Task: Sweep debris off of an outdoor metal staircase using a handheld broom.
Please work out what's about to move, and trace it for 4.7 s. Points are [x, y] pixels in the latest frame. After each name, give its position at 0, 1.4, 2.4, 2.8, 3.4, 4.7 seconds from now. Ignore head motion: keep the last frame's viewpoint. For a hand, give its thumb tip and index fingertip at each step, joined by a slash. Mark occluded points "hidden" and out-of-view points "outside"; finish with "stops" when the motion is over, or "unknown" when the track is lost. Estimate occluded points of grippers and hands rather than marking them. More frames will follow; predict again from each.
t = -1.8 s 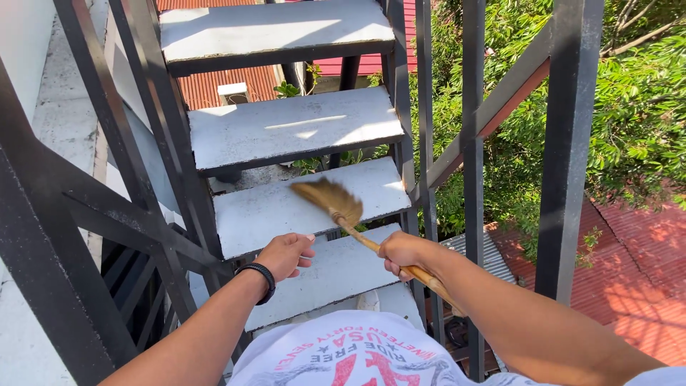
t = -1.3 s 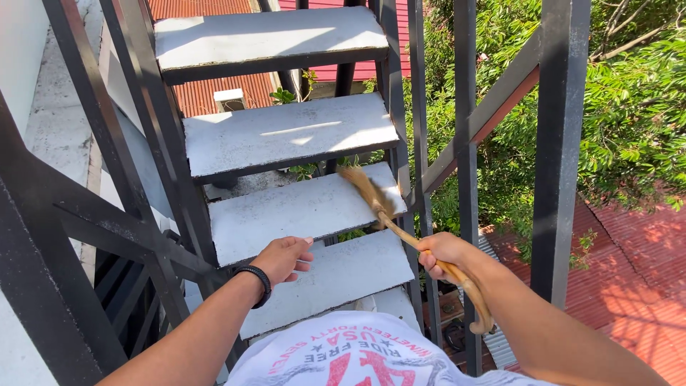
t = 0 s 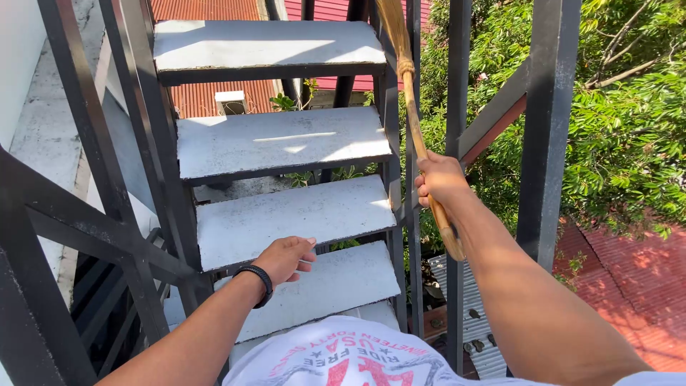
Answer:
grass broom with curved wooden handle: [411, 102] [357, 254] [312, 248] [330, 173] [233, 132] [283, 192]
left hand: [311, 241]/[313, 249] [257, 277]/[263, 283] [302, 254]/[302, 260] [287, 265]/[289, 270] [271, 273]/[272, 278] [288, 272]/[287, 278]
right hand: [418, 162]/[413, 162] [375, 276]/[379, 284] [353, 275]/[350, 268] [382, 186]/[366, 182] [264, 159]/[262, 167] [342, 199]/[315, 188]

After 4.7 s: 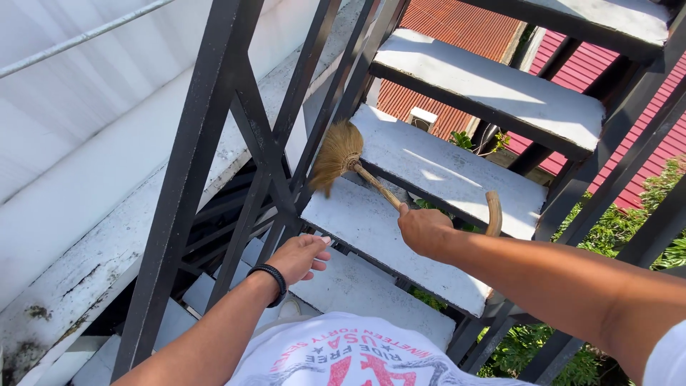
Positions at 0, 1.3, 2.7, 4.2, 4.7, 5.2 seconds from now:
grass broom with curved wooden handle: [377, 186] [459, 286] [427, 346] outside outside outside
left hand: [326, 240]/[326, 247] [300, 230]/[304, 238] [328, 257]/[326, 265] outside [288, 380]/[291, 379] [244, 348]/[250, 350]
right hand: [420, 227]/[405, 203] [453, 308]/[452, 311] outside outside outside outside

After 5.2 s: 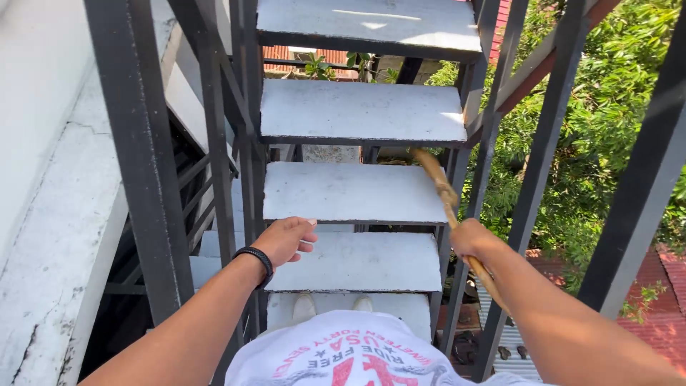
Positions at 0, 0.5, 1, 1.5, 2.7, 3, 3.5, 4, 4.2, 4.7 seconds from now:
grass broom with curved wooden handle: [452, 219] [328, 242] [321, 272] [463, 243] [343, 222] [463, 233] [344, 232] [407, 249] [371, 255] [476, 260]
left hand: [312, 222]/[314, 230] [300, 222]/[303, 230] [315, 222]/[317, 232] [335, 234]/[335, 241] [328, 224]/[328, 232] [336, 224]/[335, 232] [326, 216]/[328, 225] [350, 233]/[348, 243] [365, 241]/[360, 251] [379, 255]/[374, 262]
right hand: [452, 240]/[452, 245] [361, 268]/[360, 268] [349, 288]/[346, 291] [472, 263]/[471, 264] [374, 231]/[377, 238] [456, 244]/[456, 248] [374, 244]/[376, 251] [418, 291]/[417, 289] [382, 292]/[380, 291] [481, 294]/[477, 298]

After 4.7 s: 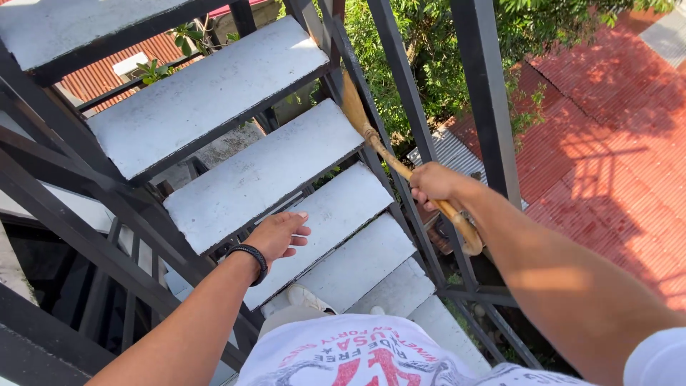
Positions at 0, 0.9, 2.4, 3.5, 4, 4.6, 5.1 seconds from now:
grass broom with curved wooden handle: [390, 159] [408, 208] [416, 265] [350, 322] [320, 300] [405, 261] [417, 248]
left hand: [304, 215]/[308, 223] [358, 277]/[357, 274] [334, 363]/[335, 355] [339, 348]/[341, 342] [327, 371]/[329, 364] [334, 350]/[335, 344] [353, 335]/[352, 332]
right hand: [410, 184]/[410, 189] [445, 242]/[439, 238] [426, 284]/[424, 289] [367, 325]/[370, 330] [348, 311]/[350, 314] [433, 282]/[432, 276] [419, 259]/[422, 266]

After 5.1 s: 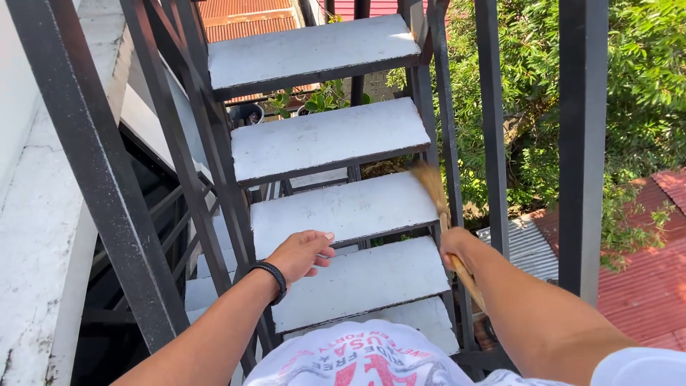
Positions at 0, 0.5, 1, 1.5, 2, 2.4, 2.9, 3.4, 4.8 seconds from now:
grass broom with curved wooden handle: [446, 226] [385, 252] [433, 255] [431, 244] [357, 269] [400, 304] outside outside outside
left hand: [330, 235]/[332, 243] [317, 242]/[321, 252] [337, 259]/[339, 268] [317, 264]/[319, 274] [328, 277]/[331, 282] [345, 362]/[349, 358] outside outside outside
right hand: [444, 242]/[444, 248] [392, 291]/[395, 294] [445, 302]/[447, 308] [436, 280]/[442, 289] [389, 301]/[386, 297] [418, 346]/[422, 338] outside outside outside

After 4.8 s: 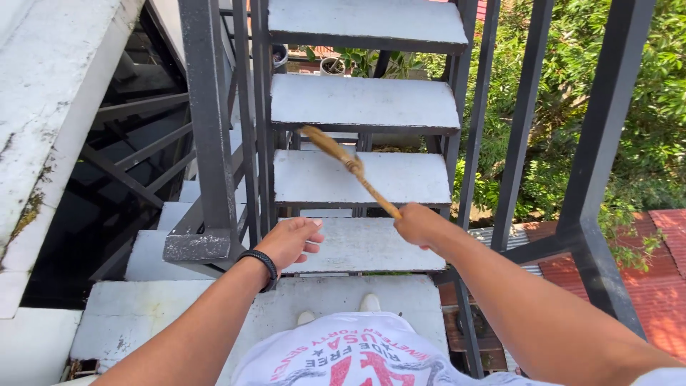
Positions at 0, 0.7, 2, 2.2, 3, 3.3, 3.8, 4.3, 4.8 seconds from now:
grass broom with curved wooden handle: [375, 194] [429, 197] [487, 198] [475, 209] [506, 201] [510, 174] [489, 209] [486, 211] [332, 253]
left hand: [318, 222]/[321, 232] [333, 221]/[334, 229] [406, 188]/[400, 197] [410, 188]/[403, 197] [414, 203]/[410, 214] [411, 205]/[406, 217] [395, 209]/[391, 219] [380, 207]/[377, 216] [296, 249]/[300, 256]
right hand: [398, 223]/[400, 227] [462, 216]/[461, 223] [498, 225]/[500, 233] [492, 231]/[494, 241] [515, 217]/[514, 220] [514, 200]/[508, 210] [494, 231]/[490, 236] [501, 233]/[497, 239] [373, 280]/[367, 277]

